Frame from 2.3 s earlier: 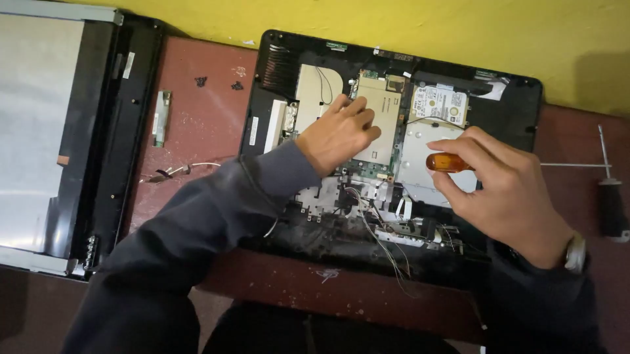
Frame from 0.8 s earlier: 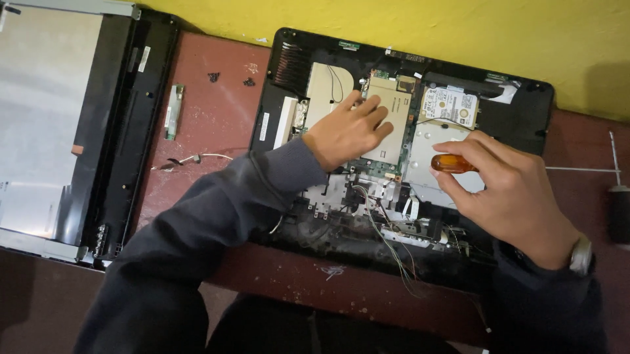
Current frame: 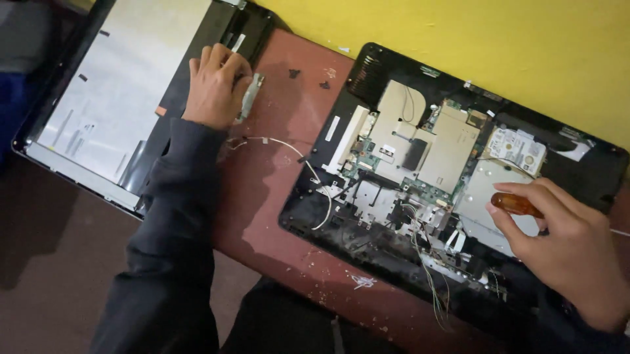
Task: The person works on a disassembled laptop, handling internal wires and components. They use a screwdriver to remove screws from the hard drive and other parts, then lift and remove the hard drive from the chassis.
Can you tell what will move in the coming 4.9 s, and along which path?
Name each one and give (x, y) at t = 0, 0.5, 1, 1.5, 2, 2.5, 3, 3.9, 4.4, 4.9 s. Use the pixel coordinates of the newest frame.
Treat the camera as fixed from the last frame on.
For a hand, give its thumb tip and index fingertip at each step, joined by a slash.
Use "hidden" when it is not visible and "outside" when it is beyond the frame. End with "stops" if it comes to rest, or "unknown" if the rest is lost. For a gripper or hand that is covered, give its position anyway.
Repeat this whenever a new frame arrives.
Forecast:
orange-handled screwdriver: (518, 205) (505, 204) (499, 203) (525, 196) (568, 202) (555, 201) (550, 203) stops
left hand: (244, 73)/(245, 74) (255, 81)/(253, 84) (262, 86)/(252, 84) (251, 69)/(251, 72) (268, 67)/(266, 65) (261, 74)/(263, 75) (260, 78)/(266, 78) (273, 73)/(268, 82) (265, 77)/(268, 76) (249, 94)/(245, 95)
right hand: (493, 206)/(496, 189) (486, 207)/(491, 191) (484, 209)/(486, 191) (510, 205)/(515, 174) (546, 213)/(556, 175) (529, 210)/(538, 178) (526, 207)/(534, 179) (525, 206)/(534, 178) (528, 205)/(537, 177) (522, 209)/(533, 176)

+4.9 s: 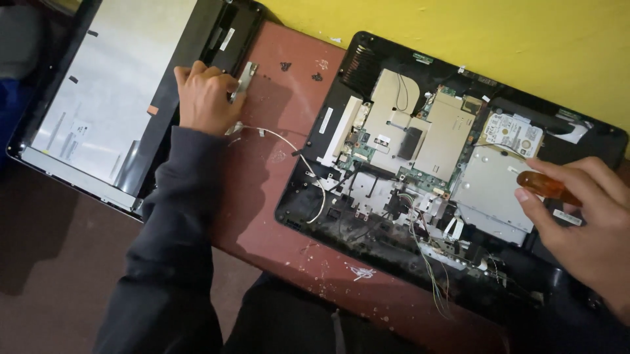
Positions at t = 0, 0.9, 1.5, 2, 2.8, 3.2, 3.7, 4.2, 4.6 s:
orange-handled screwdriver: (546, 186) (579, 184) outside (622, 260) outside stops
bundle of thin wires: (433, 265) (433, 265) (433, 265) (426, 244) (470, 262) (483, 200) (479, 175) (471, 169) (467, 204)
left hand: (240, 89)/(235, 90) (352, 198)/(355, 189) (373, 179)/(413, 181) (412, 206)/(421, 202) (432, 218)/(454, 223) (447, 143)/(422, 141) (450, 141)/(438, 192) (461, 158)/(472, 193) (483, 203)/(487, 209)
right hand: (520, 194)/(530, 160) (564, 187)/(574, 152) outside (614, 276)/(619, 291) (507, 233)/(504, 221) (528, 202)/(541, 197) (521, 185)/(528, 183) (493, 185)/(499, 178) (481, 219)/(492, 207)

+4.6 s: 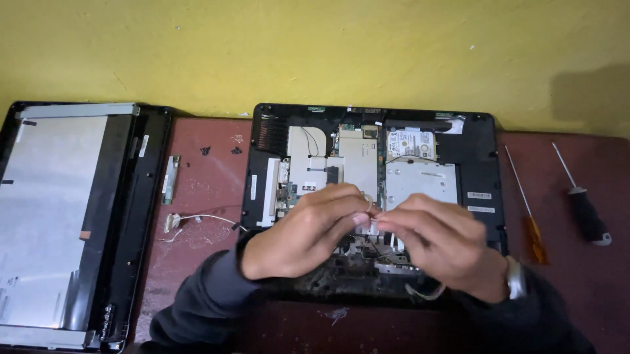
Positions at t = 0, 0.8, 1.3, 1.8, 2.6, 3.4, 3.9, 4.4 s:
bundle of thin wires: (375, 218) (370, 234) (364, 238) (369, 214) (376, 210) (369, 212) (369, 223) (367, 219)
left hand: (367, 219)/(377, 222) (373, 255)/(373, 239) (371, 258)/(366, 239) (359, 226)/(369, 210) (365, 223)/(361, 182) (359, 218)/(355, 214) (358, 235)/(342, 230) (355, 220)/(363, 196)
right hand: (377, 231)/(382, 218) (375, 238)/(375, 227) (379, 232)/(354, 227) (375, 224)/(377, 212) (379, 212)/(383, 210) (375, 215)/(375, 204) (376, 227)/(376, 223) (389, 218)/(379, 207)

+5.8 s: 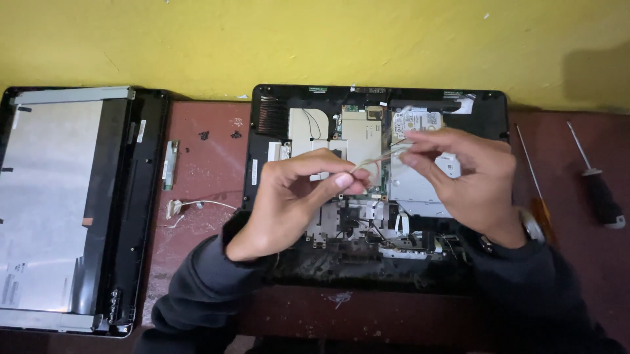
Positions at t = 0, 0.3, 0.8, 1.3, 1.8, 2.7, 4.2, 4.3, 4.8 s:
bundle of thin wires: (379, 160) (386, 182) (380, 158) (363, 183) (377, 195) (389, 182) stops
left hand: (350, 180)/(364, 172) (370, 210)/(381, 201) (345, 202)/(354, 202) (352, 172)/(362, 179) (361, 218)/(369, 217) (367, 201)/(372, 195) (373, 194)/(371, 183) (373, 191)/(369, 182) (369, 195)/(365, 185)
right hand: (400, 157)/(409, 133) (397, 166)/(399, 151) (405, 161)/(417, 140) (375, 222)/(370, 200) (414, 173)/(397, 168) (422, 152)/(423, 144) (368, 207)/(371, 186) (367, 206)/(374, 188) (411, 188)/(424, 167)

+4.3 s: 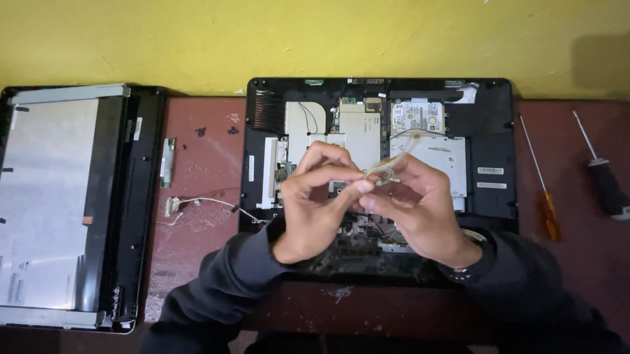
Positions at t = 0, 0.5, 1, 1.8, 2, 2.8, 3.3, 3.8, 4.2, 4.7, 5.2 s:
bundle of thin wires: (386, 172) (386, 175) (388, 183) (376, 188) (383, 198) (382, 184) (380, 179) (379, 189) (363, 173) (384, 173) (333, 155)
left hand: (370, 185)/(365, 176) (366, 189)/(361, 179) (372, 204)/(370, 193) (359, 192)/(360, 188) (366, 202)/(370, 196) (362, 196)/(367, 187) (364, 189)/(359, 175) (363, 184)/(366, 178) (347, 179)/(350, 172) (372, 188)/(373, 183) (321, 166)/(318, 155)
right hand: (365, 200)/(371, 181) (409, 181)/(422, 160) (408, 142)/(409, 132) (435, 172)/(443, 170) (426, 175)/(432, 173) (408, 181)/(394, 165) (383, 194)/(371, 182) (360, 208)/(367, 191) (362, 198)/(361, 190) (364, 198)/(376, 179) (355, 215)/(359, 205)

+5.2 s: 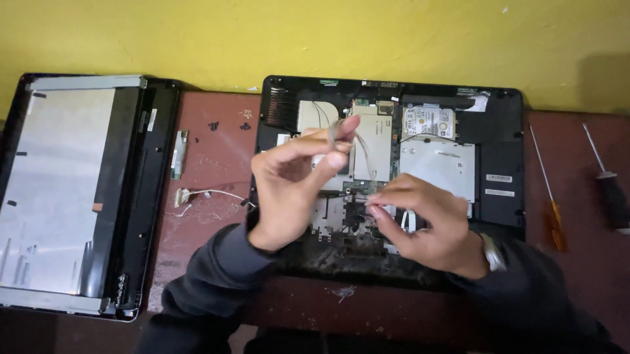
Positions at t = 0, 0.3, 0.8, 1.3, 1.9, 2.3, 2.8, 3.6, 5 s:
bundle of thin wires: (352, 149) (377, 179) (396, 205) (405, 184) (392, 197) (404, 182) (394, 176) (389, 171) (188, 110)
left hand: (341, 159)/(340, 148) (386, 193)/(383, 182) (389, 218)/(395, 214) (389, 211)/(406, 162) (377, 173)/(364, 138) (383, 187)/(391, 174) (388, 183)/(391, 148) (382, 176)/(385, 149) (181, 109)/(182, 104)
right hand: (369, 211)/(373, 201) (362, 247)/(347, 235) (413, 206)/(404, 174) (425, 186)/(429, 171) (411, 208)/(416, 196) (419, 175)/(424, 161) (401, 178)/(402, 170) (424, 158)/(437, 138) (389, 166)/(388, 155)

